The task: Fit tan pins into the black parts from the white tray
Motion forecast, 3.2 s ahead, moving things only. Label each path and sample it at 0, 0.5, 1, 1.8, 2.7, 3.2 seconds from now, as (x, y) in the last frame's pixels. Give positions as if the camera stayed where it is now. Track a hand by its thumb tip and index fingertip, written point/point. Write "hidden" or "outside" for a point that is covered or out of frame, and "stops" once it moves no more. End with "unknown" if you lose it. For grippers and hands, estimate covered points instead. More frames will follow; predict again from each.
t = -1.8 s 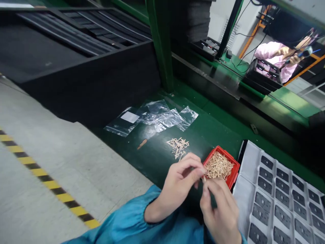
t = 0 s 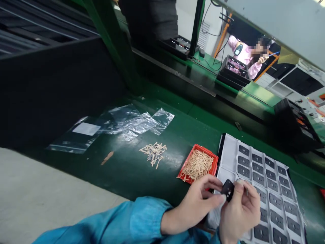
black rectangular plastic part: (227, 190) (216, 182) (213, 184) (210, 189) (215, 201) (221, 203)
small tan pin: (238, 177) (224, 175) (221, 179) hidden hidden hidden
left hand: (226, 199)/(220, 184) (216, 176)/(218, 179) (215, 186)/(213, 176) (216, 193)/(215, 191) (214, 190)/(214, 203) (212, 196)/(211, 207)
right hand: (239, 184)/(241, 186) (226, 181)/(226, 182) (223, 183)/(223, 183) (220, 190)/(220, 194) (220, 202)/(219, 203) (219, 202)/(233, 186)

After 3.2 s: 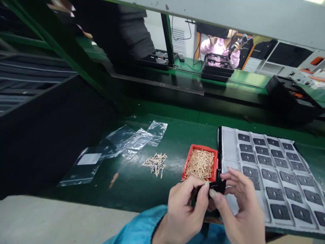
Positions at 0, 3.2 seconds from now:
black rectangular plastic part: (213, 189) (204, 187)
left hand: (206, 186)/(208, 196) (198, 184)/(204, 193)
right hand: (216, 190)/(228, 172) (227, 191)/(212, 184)

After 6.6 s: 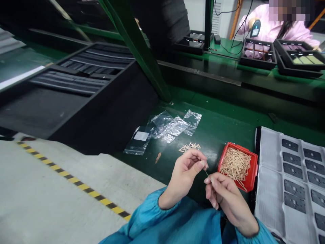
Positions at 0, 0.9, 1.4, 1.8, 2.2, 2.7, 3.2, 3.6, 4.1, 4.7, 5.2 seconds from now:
black rectangular plastic part: (295, 202) (295, 202) (295, 202) (295, 202) (295, 202) (295, 202) (295, 202) (297, 204) (300, 213) (261, 192) (250, 186)
small tan pin: (207, 174) (209, 186) (212, 179) (225, 188) (224, 186) (237, 186) (312, 203) (297, 193) (312, 212) (273, 182) (258, 179)
left hand: (205, 161)/(204, 161) (203, 172)/(204, 170) (208, 181)/(213, 173) (206, 162)/(211, 167) (221, 173)/(222, 179) (227, 181)/(237, 187) (227, 178)/(227, 159) (242, 190)/(243, 172) (262, 208)/(262, 192) (269, 194)/(258, 193) (251, 187)/(248, 190)
right hand: (211, 178)/(204, 184) (214, 190)/(208, 200) (217, 184)/(213, 190) (228, 195)/(224, 193) (228, 198)/(224, 196) (239, 194)/(236, 180) (317, 211)/(316, 207) (296, 206)/(299, 194) (306, 214)/(308, 204) (277, 191)/(274, 181) (264, 187)/(263, 178)

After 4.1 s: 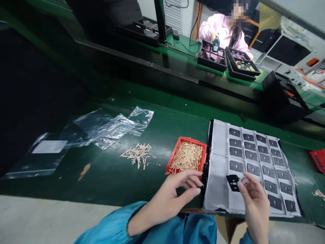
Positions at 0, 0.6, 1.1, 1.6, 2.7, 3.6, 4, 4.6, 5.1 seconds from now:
black rectangular plastic part: (234, 183) (196, 176) (190, 173) (188, 175) hidden (194, 187) (196, 185) (197, 193) (196, 195)
small tan pin: (243, 179) (208, 164) (201, 164) hidden hidden hidden hidden hidden hidden
left hand: (199, 190)/(202, 175) (202, 175)/(199, 177) (191, 173)/(189, 177) (189, 177)/(193, 181) (183, 185)/(180, 201) (192, 177)/(192, 188) (194, 177)/(194, 189) (196, 185)/(193, 195) (193, 184)/(192, 199)
right hand: (238, 182)/(242, 174) (210, 170)/(210, 162) (204, 170)/(205, 163) (199, 173)/(201, 164) (192, 187)/(195, 171) (203, 183)/(203, 174) (205, 185)/(201, 190) (207, 193)/(203, 202) (209, 189)/(205, 194)

